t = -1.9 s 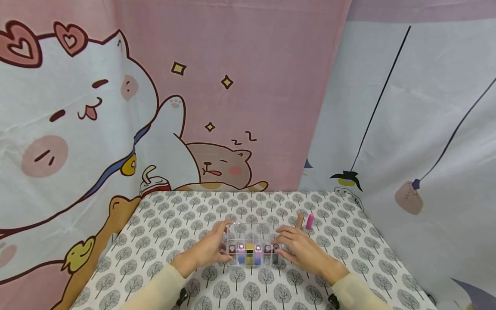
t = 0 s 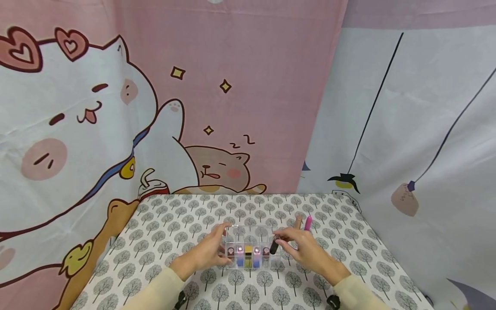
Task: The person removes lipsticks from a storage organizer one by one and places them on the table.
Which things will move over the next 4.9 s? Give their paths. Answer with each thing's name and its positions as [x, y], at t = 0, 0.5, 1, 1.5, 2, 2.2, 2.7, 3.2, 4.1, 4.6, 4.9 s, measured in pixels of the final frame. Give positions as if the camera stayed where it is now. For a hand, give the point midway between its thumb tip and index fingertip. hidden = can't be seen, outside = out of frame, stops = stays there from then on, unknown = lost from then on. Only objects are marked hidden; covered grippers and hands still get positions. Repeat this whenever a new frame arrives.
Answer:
black lipstick: [274, 246] [275, 242] [278, 238] [285, 233] [293, 230] [296, 230] [305, 227] [314, 227] [317, 223] stops
right hand: [281, 239] [284, 234] [287, 231] [294, 227] [302, 224] [306, 223] [314, 221] [322, 220] [325, 216] stops

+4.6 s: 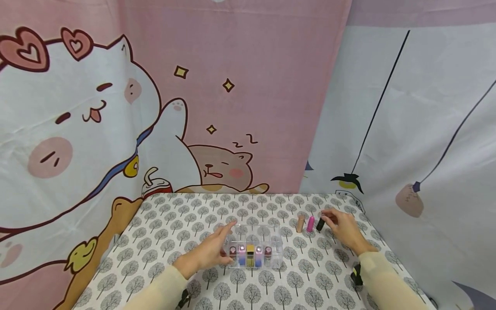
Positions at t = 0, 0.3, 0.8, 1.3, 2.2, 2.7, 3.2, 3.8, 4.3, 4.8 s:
right hand: [328, 216] [327, 217] [327, 218] [326, 218] [326, 216] [326, 219] [325, 219] [314, 225] [300, 232] [289, 239]

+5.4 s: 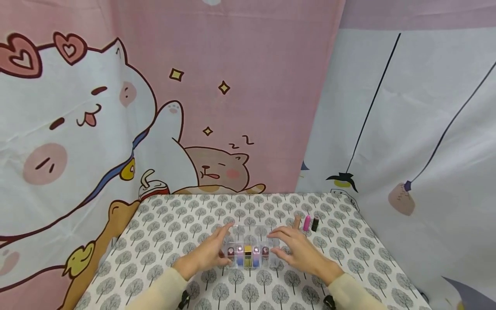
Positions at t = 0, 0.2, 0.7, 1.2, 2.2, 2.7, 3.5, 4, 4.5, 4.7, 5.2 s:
clear-cased red lipstick: [265, 255] [265, 255] [265, 255] [265, 255] [265, 255] [265, 255] [269, 246] [273, 240] [282, 235] [287, 233] [299, 227]
right hand: [275, 245] [273, 247] [268, 250] [268, 251] [268, 252] [269, 252] [273, 242] [278, 237] [288, 230] [293, 228] [306, 223]

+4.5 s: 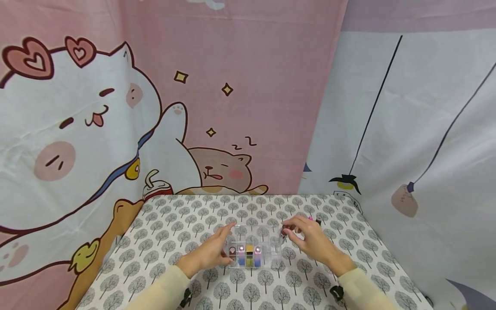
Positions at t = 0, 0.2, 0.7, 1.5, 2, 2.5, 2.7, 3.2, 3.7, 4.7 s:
clear-cased red lipstick: [284, 235] [288, 233] [300, 227] [315, 224] [324, 224] stops
right hand: [289, 230] [294, 228] [307, 223] [323, 219] [331, 218] stops

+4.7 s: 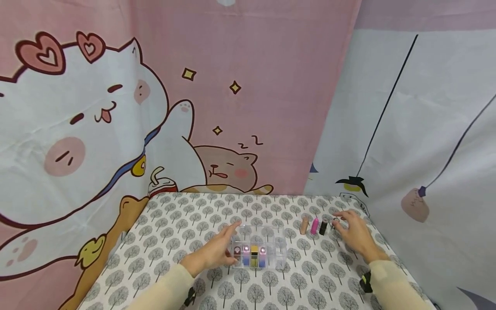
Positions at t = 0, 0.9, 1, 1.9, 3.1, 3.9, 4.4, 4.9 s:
right hand: [340, 219] [327, 222] [325, 222] [308, 225] [284, 237] [270, 247] [266, 251] [265, 252]

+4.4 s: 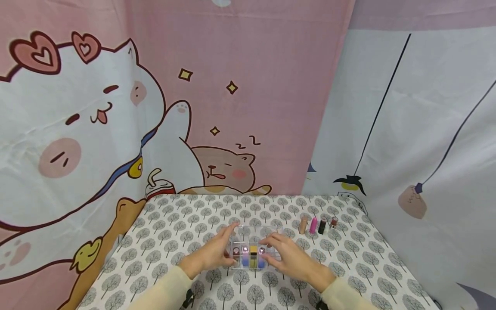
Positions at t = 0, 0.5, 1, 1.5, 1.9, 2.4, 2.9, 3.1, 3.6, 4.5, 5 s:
pink and blue gradient lipstick: [262, 257] [262, 257] [262, 257] [262, 258] [262, 258] [263, 254] [267, 247] [270, 244] [277, 237] [290, 229] [299, 230]
right hand: [266, 251] [265, 252] [265, 253] [265, 254] [265, 254] [267, 251] [273, 242] [276, 240] [282, 232] [298, 223] [307, 225]

